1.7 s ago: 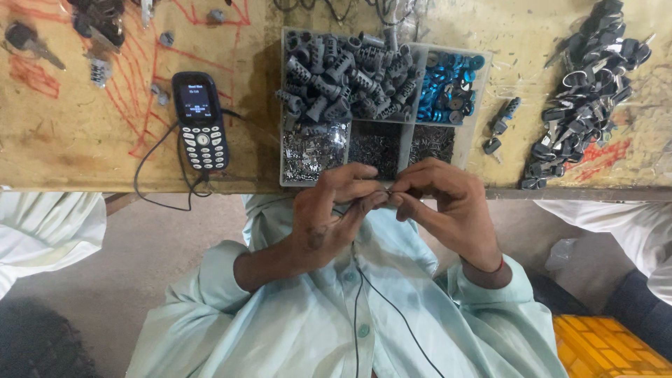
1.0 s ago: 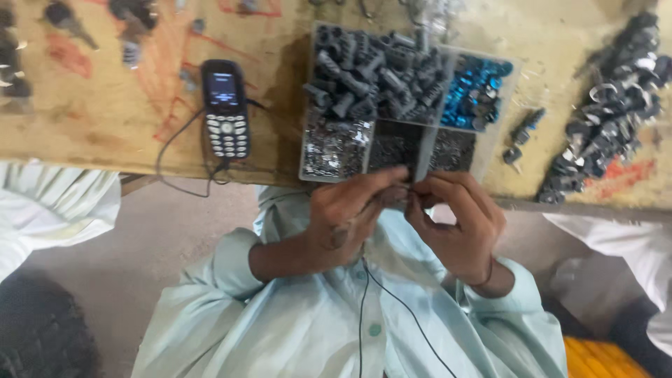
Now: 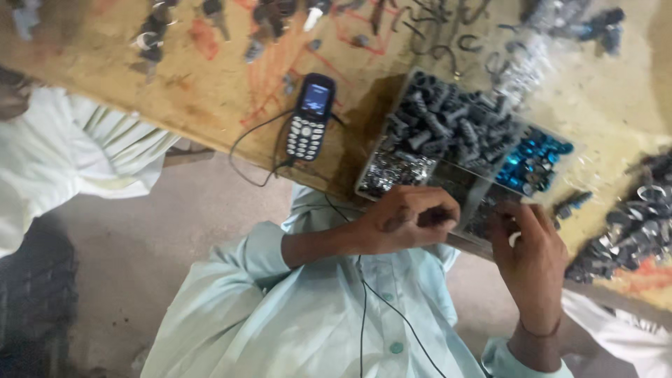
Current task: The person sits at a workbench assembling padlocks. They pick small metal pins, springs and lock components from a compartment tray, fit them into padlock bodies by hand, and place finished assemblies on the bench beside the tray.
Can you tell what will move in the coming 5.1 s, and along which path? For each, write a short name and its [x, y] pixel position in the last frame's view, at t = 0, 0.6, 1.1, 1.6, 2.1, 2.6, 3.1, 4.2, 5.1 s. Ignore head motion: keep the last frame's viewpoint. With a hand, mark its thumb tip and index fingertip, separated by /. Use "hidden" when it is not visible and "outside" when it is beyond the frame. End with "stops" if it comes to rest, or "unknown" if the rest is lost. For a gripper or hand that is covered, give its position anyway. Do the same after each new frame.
grey lock cylinder with blue cap: hidden hidden hidden hidden [498, 218] [459, 245] [451, 237] [422, 225] [445, 248]
left hand: [449, 229]/[453, 217] [443, 244]/[449, 241] [440, 247]/[444, 241] [434, 247]/[438, 242] [452, 232]/[457, 233] [447, 248]/[441, 242] [443, 238]/[446, 229] [442, 239]/[447, 231] [431, 268]/[457, 267]
right hand: [497, 222]/[501, 216] [451, 254]/[461, 250] [457, 250]/[461, 248] [451, 249]/[456, 240] [498, 228]/[513, 217] [461, 245]/[467, 233] [461, 244]/[465, 231] [531, 162]/[536, 158] [445, 266]/[464, 231]

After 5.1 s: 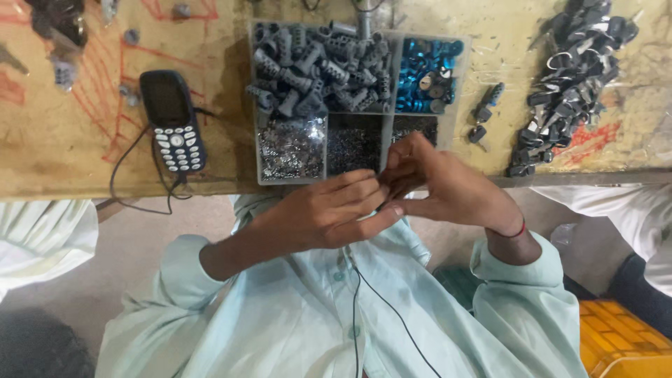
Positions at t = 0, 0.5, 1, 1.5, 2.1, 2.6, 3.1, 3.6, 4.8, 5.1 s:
black keys on ring with lock cylinder: [483, 114] [483, 118] [418, 173] [418, 185] [394, 182] hidden hidden hidden hidden hidden
left hand: [375, 217]/[394, 208] [380, 198]/[386, 180] [380, 198]/[386, 183] [384, 197]/[379, 181] [384, 199]/[384, 179] [309, 166]/[312, 144] [313, 159]/[311, 135] [365, 170]/[369, 159] [366, 177]/[370, 176] [364, 184]/[365, 175]
right hand: [395, 206]/[399, 164] [477, 141]/[498, 132] [413, 193]/[444, 191] [421, 189]/[451, 191] [383, 209]/[406, 171] [381, 161]/[385, 144] [378, 154]/[380, 144] [390, 165]/[385, 161] [415, 159]/[421, 150] [421, 162]/[427, 154]

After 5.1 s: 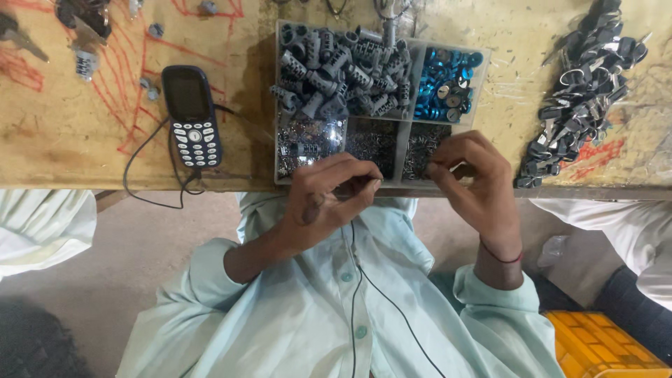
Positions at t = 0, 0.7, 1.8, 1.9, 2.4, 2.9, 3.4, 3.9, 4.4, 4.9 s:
grey lock cylinder with blue cap: hidden hidden [437, 101] [431, 116] [401, 187] [395, 193] [398, 188] [391, 190] [395, 185] [383, 195]
left hand: [372, 187]/[373, 178] [382, 194]/[388, 187] [380, 191]/[384, 187] [385, 191]/[386, 183] [389, 195]/[383, 194] [389, 201]/[378, 202] [383, 190]/[379, 187] [391, 202]/[392, 182] [377, 204]/[397, 191] [391, 207]/[393, 184]
right hand: [429, 168]/[435, 160] [396, 201]/[399, 188] [435, 111]/[444, 91] [426, 157]/[416, 141] [412, 186]/[403, 175] [413, 191]/[396, 182] [406, 186]/[403, 173] [394, 210]/[404, 181] [460, 144]/[461, 125] [393, 198]/[399, 184]

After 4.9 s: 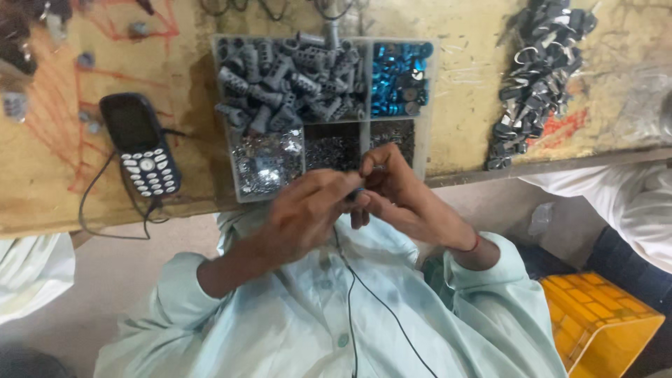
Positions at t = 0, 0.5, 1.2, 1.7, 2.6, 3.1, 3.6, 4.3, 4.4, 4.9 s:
grey lock cylinder with blue cap: [354, 192] [354, 180] [361, 191] [354, 190] [370, 206] [359, 196] [388, 163] [434, 110] stops
pair of black keys on ring: hidden [546, 54] [470, 194] [421, 165] [406, 169] [394, 194] [405, 175] [444, 130] stops
left hand: [363, 204]/[359, 181] [352, 183]/[355, 167] [359, 196]/[364, 177] [352, 197]/[357, 174] [366, 217]/[375, 196] [347, 199]/[357, 181] [366, 215]/[358, 162] [303, 176]/[292, 164] [309, 171]/[307, 161] [343, 183]/[350, 168]
right hand: [366, 194]/[370, 179] [529, 64]/[527, 50] [492, 169]/[479, 169] [407, 177]/[397, 172] [455, 166]/[442, 160] [391, 193]/[389, 163] [412, 174]/[417, 123] [352, 154]/[354, 145] [353, 158]/[356, 155] [365, 170]/[358, 170]

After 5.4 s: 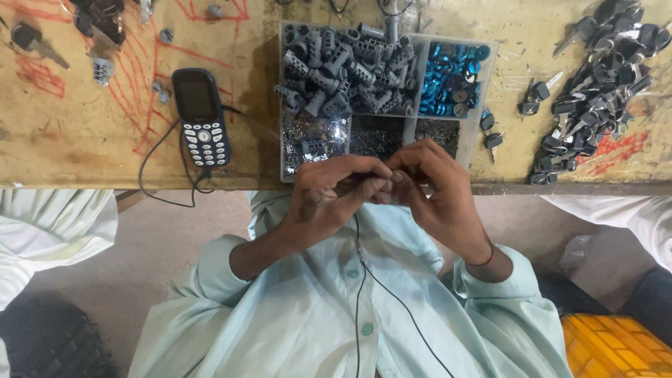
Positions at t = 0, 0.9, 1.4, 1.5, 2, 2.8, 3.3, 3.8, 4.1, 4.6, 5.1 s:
grey lock cylinder with blue cap: [313, 148] [313, 148] [313, 148] [313, 148] [313, 148] [331, 157] [379, 193] [372, 193] [365, 198] [384, 193] [402, 188]
left hand: [377, 182]/[385, 172] [379, 206]/[378, 190] [397, 196]/[398, 187] [394, 191]/[398, 185] [392, 202]/[396, 191] [375, 241]/[374, 235] [382, 205]/[376, 204] [375, 196]/[370, 192] [381, 208]/[380, 188] [387, 202]/[396, 194] [389, 204]/[394, 194]
right hand: [399, 175]/[396, 166] [443, 164]/[444, 159] [429, 185]/[433, 176] [403, 199]/[411, 188] [405, 205]/[408, 198] [353, 161]/[349, 143] [403, 186]/[394, 178] [398, 200]/[385, 190] [394, 210]/[393, 179] [460, 83]/[469, 81] [424, 191]/[415, 178]

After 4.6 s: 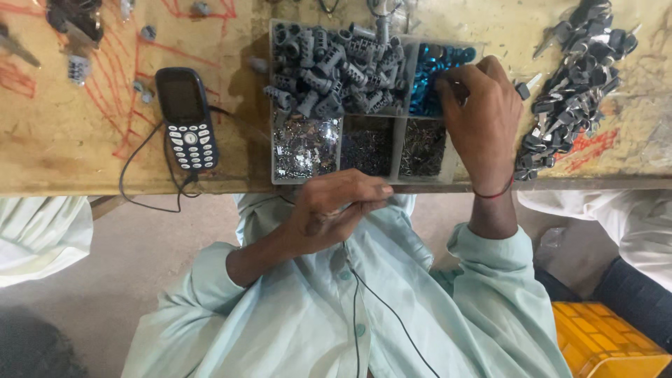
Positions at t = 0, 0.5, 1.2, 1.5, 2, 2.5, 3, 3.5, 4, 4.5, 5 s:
grey lock cylinder with blue cap: [472, 121] [472, 121] [472, 121] [472, 121] [472, 121] [472, 121] [472, 121] [484, 150] [392, 144] hidden hidden
pair of black keys on ring: [476, 140] [476, 140] [476, 140] [476, 140] [476, 140] [476, 140] [476, 140] [454, 170] [398, 172] hidden hidden
grey lock cylinder with blue cap: [374, 193] [391, 188] [383, 199] [385, 172] [396, 186] [392, 180] [381, 185] [390, 191] [377, 187] hidden hidden
small grey lock part: hidden [167, 19] [167, 19] outside [445, 64] [457, 77] hidden hidden hidden hidden hidden
left hand: [374, 202]/[383, 194] [376, 204]/[381, 194] [386, 205]/[394, 186] [387, 180]/[395, 163] [395, 194]/[407, 173] [387, 189]/[397, 173] [369, 189]/[384, 174] [379, 195]/[394, 174] [381, 195]/[387, 169] [252, 157]/[247, 144] [196, 157]/[199, 118]
right hand: [443, 84]/[450, 82] [410, 190]/[400, 177] [411, 195]/[397, 148] [194, 19]/outside [441, 81]/[430, 40] [451, 81]/[458, 72] [504, 123]/[511, 118] [440, 178]/[471, 171] [400, 189]/[417, 182] [491, 105]/[503, 84] [447, 111]/[455, 79]

